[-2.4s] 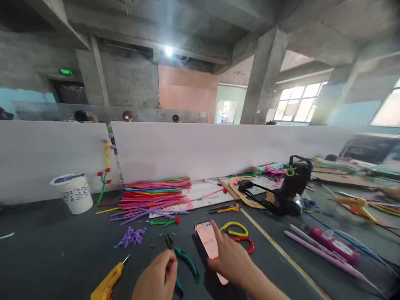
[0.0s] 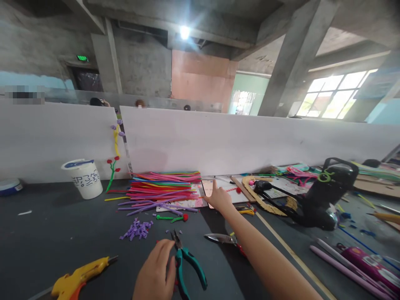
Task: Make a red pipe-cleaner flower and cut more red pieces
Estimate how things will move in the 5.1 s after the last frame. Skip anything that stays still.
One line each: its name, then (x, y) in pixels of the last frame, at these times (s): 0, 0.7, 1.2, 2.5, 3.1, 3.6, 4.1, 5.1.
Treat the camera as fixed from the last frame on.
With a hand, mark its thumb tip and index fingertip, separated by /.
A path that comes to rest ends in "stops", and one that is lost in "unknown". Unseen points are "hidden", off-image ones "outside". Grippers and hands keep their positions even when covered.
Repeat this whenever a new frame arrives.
teal-handled pliers: (184, 259) (184, 259) (196, 255) (196, 259) stops
red pipe-cleaner flower with green stem: (184, 217) (184, 217) (184, 217) (175, 269) (172, 278) (174, 280) (171, 270) (170, 257)
left hand: (169, 260)/(174, 246) (152, 253)/(158, 254) (154, 257)/(162, 257) (173, 275)/(174, 277) (172, 281)/(173, 289) (174, 281)/(172, 288) (168, 271)/(167, 277) (157, 284)/(158, 274)
right hand: (206, 196)/(215, 180) (196, 242)/(193, 233) (206, 252)/(200, 249) (193, 279)/(182, 251) (180, 287)/(174, 269) (175, 288)/(170, 275) (180, 277)/(176, 254) (141, 256)/(133, 251)

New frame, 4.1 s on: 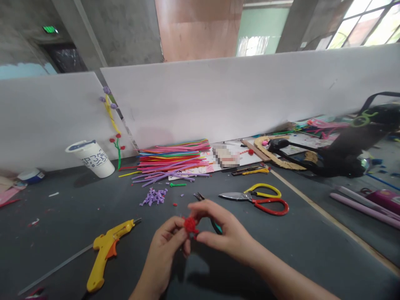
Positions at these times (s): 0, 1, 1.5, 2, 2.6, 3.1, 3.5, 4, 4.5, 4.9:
yellow hot glue gun: (109, 243) (109, 243) hidden hidden (210, 196) (226, 204) (226, 227) (222, 238) stops
red pipe-cleaner flower with green stem: (190, 225) (187, 215) (194, 239) (151, 265) (170, 204) (173, 209) (173, 211) (176, 212) stops
left hand: (186, 226)/(186, 231) (176, 237)/(176, 230) outside/(172, 277) unknown
right hand: (198, 229)/(192, 212) (158, 217)/(151, 213) unknown

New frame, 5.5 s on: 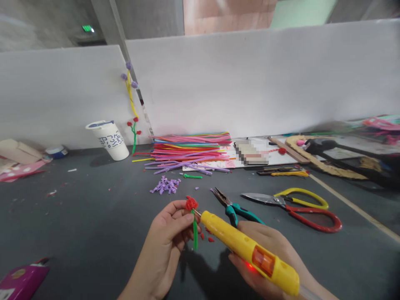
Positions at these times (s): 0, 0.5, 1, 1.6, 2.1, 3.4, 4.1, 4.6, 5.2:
yellow hot glue gun: (251, 252) (251, 253) (252, 253) (238, 237) (214, 288) stops
red pipe-cleaner flower with green stem: (191, 204) (192, 204) (191, 204) (175, 196) (184, 201) (211, 219) (214, 223) stops
small red pipe-cleaner piece: (211, 239) (211, 239) (211, 239) (211, 239) hidden (219, 232) (220, 232) (221, 234) hidden
left hand: (196, 215)/(192, 206) (195, 215)/(192, 206) (194, 215)/(191, 206) (178, 204)/(173, 196) (185, 209)/(181, 200) (213, 230)/(206, 218) (216, 234)/(209, 221) (218, 234)/(211, 222) (219, 235)/(211, 225)
right hand: (231, 247)/(249, 266) (230, 249)/(248, 267) (233, 247)/(252, 266) (229, 249)/(234, 250) (206, 249)/(205, 244) (226, 231)/(227, 238) (227, 230)/(225, 237) (228, 233)/(225, 240) (227, 239)/(223, 246)

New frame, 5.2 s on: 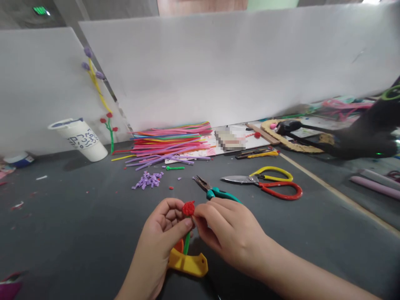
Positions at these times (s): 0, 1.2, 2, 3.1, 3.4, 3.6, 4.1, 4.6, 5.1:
red pipe-cleaner flower with green stem: (188, 209) (190, 214) (189, 215) (193, 217) stops
left hand: (193, 217)/(186, 209) (197, 222)/(184, 215) (195, 220)/(182, 215) (198, 225)/(188, 214) (200, 227)/(188, 215) (196, 225)/(187, 215) (194, 223)/(183, 217) stops
right hand: (198, 219)/(196, 226) (200, 228)/(196, 230) (204, 225)/(197, 230) (203, 230)/(198, 236) (203, 227)/(199, 232) (202, 225)/(200, 230) (204, 229)/(197, 231) (201, 222)/(198, 225) (204, 222)/(201, 231)

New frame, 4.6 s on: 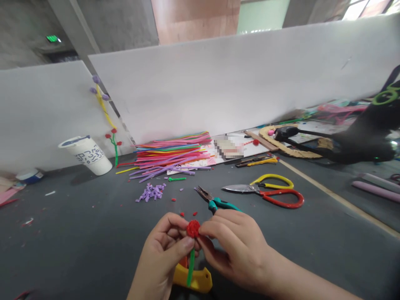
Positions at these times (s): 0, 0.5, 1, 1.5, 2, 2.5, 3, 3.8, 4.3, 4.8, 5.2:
yellow hot glue gun: (188, 277) (188, 277) (188, 277) (188, 277) (176, 265) (208, 228) (206, 252) stops
red pipe-cleaner flower with green stem: (193, 229) (194, 230) (194, 230) (172, 213) (163, 209) (155, 203) (161, 207) stops
left hand: (197, 238)/(187, 230) (196, 237)/(187, 233) (196, 235)/(193, 221) (177, 219)/(174, 204) (168, 216)/(167, 201) (160, 211)/(154, 199) (165, 216)/(162, 204) (167, 219)/(164, 207) stops
right hand: (202, 236)/(200, 239) (205, 236)/(202, 245) (201, 236)/(186, 223) (189, 263)/(192, 255) (188, 266)/(184, 255) (199, 237)/(205, 244) (197, 250)/(210, 262) (198, 251)/(214, 265) (197, 252)/(216, 266) (197, 250)/(216, 266) (197, 249)/(215, 264)

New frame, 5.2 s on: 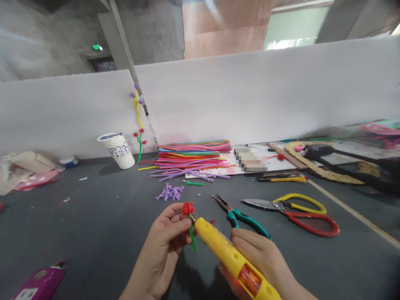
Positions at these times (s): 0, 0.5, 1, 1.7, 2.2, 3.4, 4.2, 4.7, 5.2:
yellow hot glue gun: (238, 262) (227, 256) (190, 274) (197, 285) stops
red pipe-cleaner flower with green stem: (188, 208) (183, 205) (183, 204) (194, 211) (209, 224) (211, 228) stops
small red pipe-cleaner piece: (212, 222) (212, 222) (212, 222) (213, 228) (214, 234) hidden hidden hidden hidden
left hand: (194, 220)/(189, 209) (188, 211)/(180, 203) (187, 211)/(181, 202) (199, 221)/(192, 210) (212, 236)/(205, 221) (218, 239)/(210, 222) (218, 239)/(213, 223) (219, 241)/(214, 225) (220, 243)/(214, 227)
right hand: (222, 257)/(241, 276) (223, 253)/(230, 263) (204, 288)/(198, 271) (211, 231)/(208, 236) (220, 233)/(221, 241) (221, 236)/(219, 246) (221, 238)/(218, 243) (220, 240)/(217, 243) (222, 234)/(219, 242)

